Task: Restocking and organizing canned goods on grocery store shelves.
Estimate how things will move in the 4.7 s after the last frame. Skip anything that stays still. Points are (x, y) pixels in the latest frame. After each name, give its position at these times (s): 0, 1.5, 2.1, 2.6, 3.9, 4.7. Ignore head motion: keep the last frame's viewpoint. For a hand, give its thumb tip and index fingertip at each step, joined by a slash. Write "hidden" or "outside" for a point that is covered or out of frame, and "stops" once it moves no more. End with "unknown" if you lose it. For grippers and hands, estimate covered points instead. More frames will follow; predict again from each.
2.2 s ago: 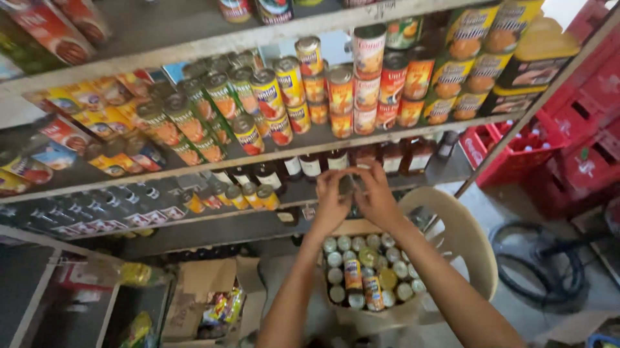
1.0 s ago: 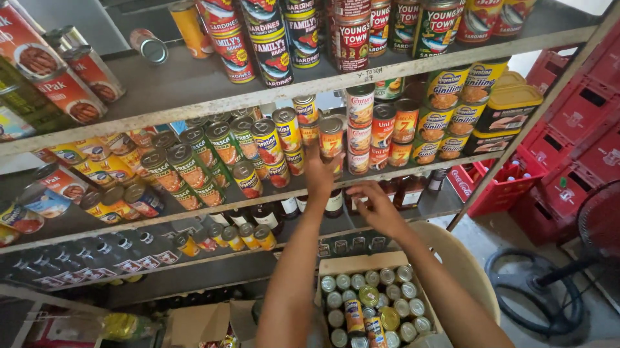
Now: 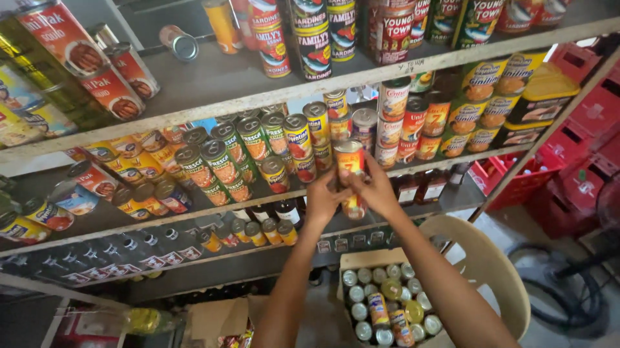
orange Lucky 7 can: (350, 161) (372, 269) (370, 262) (378, 273) stops
orange Lucky 7 can: (354, 203) (360, 275) (360, 267) (364, 281) stops
yellow Argentina can: (336, 103) (336, 103) (336, 103) (336, 103) (345, 145) (328, 160)
left hand: (354, 188)/(344, 163) (360, 275)/(349, 254) (366, 266)/(354, 247) (367, 194)/(356, 174) (334, 155)/(341, 148) (288, 189)/(280, 180)
right hand: (346, 173)/(357, 150) (375, 270)/(377, 257) (378, 254)/(381, 236) (365, 156)/(374, 126) (345, 151)/(354, 124) (329, 169)/(342, 151)

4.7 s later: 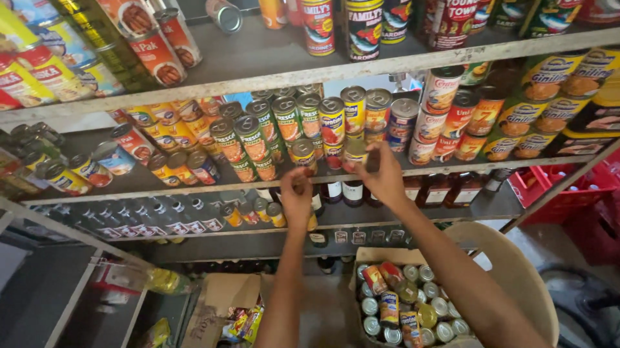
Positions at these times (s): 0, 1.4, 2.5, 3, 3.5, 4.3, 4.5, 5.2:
yellow Argentina can: (355, 155) (300, 137) stops
white Century tuna can: (441, 90) (441, 90) (444, 87) (440, 94) (420, 101) (380, 138) (392, 134) (375, 149)
white Century tuna can: (429, 125) (429, 125) (443, 121) (438, 128) (421, 134) (362, 156) (364, 149) (352, 154)
left hand: (310, 180)/(302, 170) (325, 167)/(307, 155) (468, 100)/(427, 78) (463, 107)/(426, 91) (442, 114)/(412, 95) (380, 163)/(353, 130) (382, 157)/(353, 127) (361, 162)/(368, 137)
right hand: (355, 165)/(370, 148) (326, 167)/(327, 149) (479, 154)/(486, 135) (453, 191)/(443, 178) (448, 167)/(447, 156) (378, 148)/(392, 128) (387, 147)/(404, 125) (375, 167)/(380, 134)

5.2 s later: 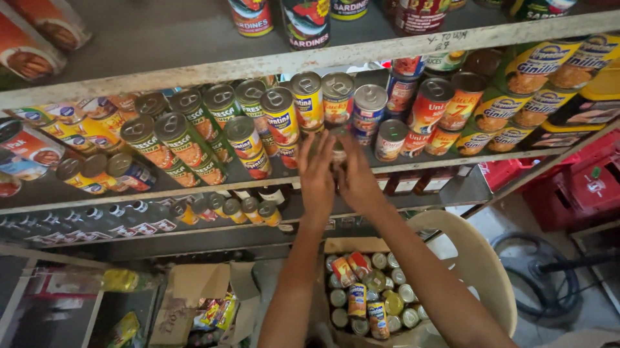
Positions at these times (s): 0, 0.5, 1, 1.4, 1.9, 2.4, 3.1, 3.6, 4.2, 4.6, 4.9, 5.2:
white Century tuna can: (389, 140) (389, 141) (371, 147) (378, 149) (388, 152) stops
red Uni Pak can: (429, 105) (429, 105) (429, 105) (429, 105) (434, 100) (443, 104) (443, 120) (452, 121) stops
red Uni Pak can: (415, 141) (415, 141) (415, 141) (415, 141) (421, 135) (432, 138) (434, 156) (448, 160) stops
orange Lucky 7 can: (462, 102) (462, 102) (462, 102) (462, 102) (462, 102) (462, 102) (462, 102) (462, 102) (461, 103) (455, 102) (463, 114) (485, 139)
orange Lucky 7 can: (442, 139) (442, 139) (442, 139) (442, 139) (442, 139) (442, 139) (442, 139) (442, 139) (445, 139) (439, 136) (445, 146) (461, 167)
left hand: (324, 163)/(331, 136) (336, 177)/(344, 156) (352, 179)/(359, 151) (392, 176)/(398, 143) (438, 132)/(418, 110) (444, 124)/(422, 106) (432, 135)/(406, 116) (430, 168)/(415, 148) (469, 131)/(435, 106) (461, 123)/(422, 109) (463, 135)/(432, 118) (474, 159)/(450, 134)
right hand: (340, 169)/(344, 133) (384, 153)/(403, 129) (377, 153)/(372, 137) (406, 168)/(409, 146) (445, 180)/(444, 150) (460, 196)/(451, 182) (439, 180)/(432, 168) (436, 176)/(429, 163) (457, 182)/(451, 173) (460, 181)/(451, 170) (469, 179)/(459, 170) (482, 172)/(483, 154)

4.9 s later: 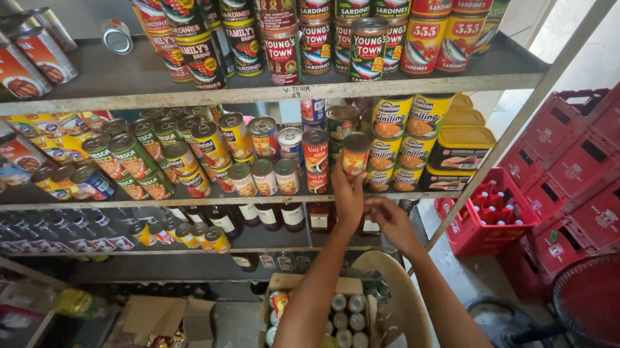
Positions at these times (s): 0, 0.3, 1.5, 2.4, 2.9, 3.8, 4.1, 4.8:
red Uni Pak can: (316, 150) (316, 150) (316, 150) (316, 150) (316, 150) (316, 150) (325, 122) (351, 126)
red Uni Pak can: (317, 180) (317, 180) (317, 180) (317, 180) (317, 180) (317, 180) (324, 152) (349, 156)
orange Lucky 7 can: (356, 154) (358, 169) (345, 243) (354, 296) (347, 299) (354, 302) stops
orange Lucky 7 can: (354, 182) (355, 195) (319, 266) (336, 294) (331, 298) (337, 302) stops
left hand: (363, 172)/(340, 157) (361, 188)/(341, 167) (308, 253)/(305, 241) (344, 288)/(325, 271) (333, 309)/(333, 286) (338, 218)/(332, 187) (332, 172)/(316, 148) (347, 163)/(335, 145)
right hand: (374, 211)/(366, 203) (372, 201)/(375, 187) (339, 242)/(341, 235) (347, 300)/(363, 291) (348, 325)/(357, 296) (342, 217)/(340, 200) (346, 176)/(348, 150) (358, 192)/(354, 162)

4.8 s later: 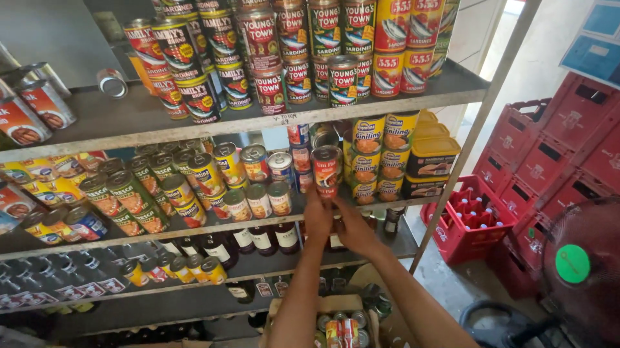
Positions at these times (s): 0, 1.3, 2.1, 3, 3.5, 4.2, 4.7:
white Century tuna can: (259, 201) (259, 201) (255, 195) (265, 177) (289, 173) (290, 172) (296, 175)
white Century tuna can: (280, 198) (279, 198) (304, 192) (303, 196) stops
left hand: (327, 197)/(315, 182) (243, 227)/(229, 205) (256, 217)/(252, 191) (279, 179)/(270, 178) (301, 173)/(294, 158) (303, 188)/(285, 152) (309, 194)/(292, 180)
right hand: (339, 224)/(333, 197) (279, 210)/(288, 187) (298, 205)/(316, 188) (299, 212)/(313, 193) (298, 213)/(310, 198) (301, 213)/(312, 194) (314, 218)/(316, 193)

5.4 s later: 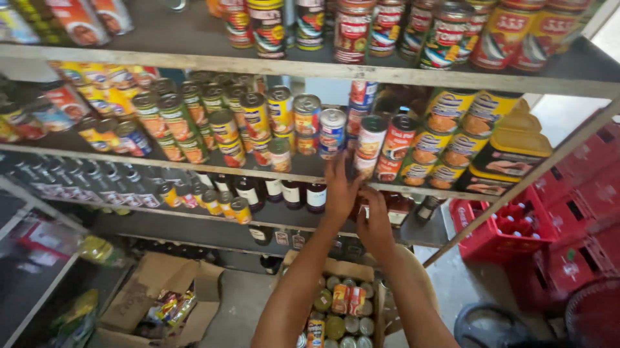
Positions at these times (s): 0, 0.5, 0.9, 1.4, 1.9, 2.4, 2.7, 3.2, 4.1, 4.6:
white Century tuna can: (280, 155) (286, 165) (295, 157) (386, 120) (387, 110) stops
left hand: (362, 175)/(344, 150) (290, 177)/(287, 167) (304, 167)/(298, 157) (378, 139)/(359, 100) (379, 145)/(362, 111) (375, 150)/(359, 120) (317, 153)/(321, 124) (296, 136)/(303, 117) (303, 171)/(304, 156) (308, 175)/(313, 154)
right hand: (363, 210)/(361, 191) (303, 194)/(298, 172) (306, 191)/(319, 164) (376, 146)/(409, 122) (375, 131)/(405, 104) (384, 134)/(419, 106) (366, 170)/(368, 154) (325, 180)/(319, 166) (307, 175)/(308, 163) (306, 179)/(309, 163)

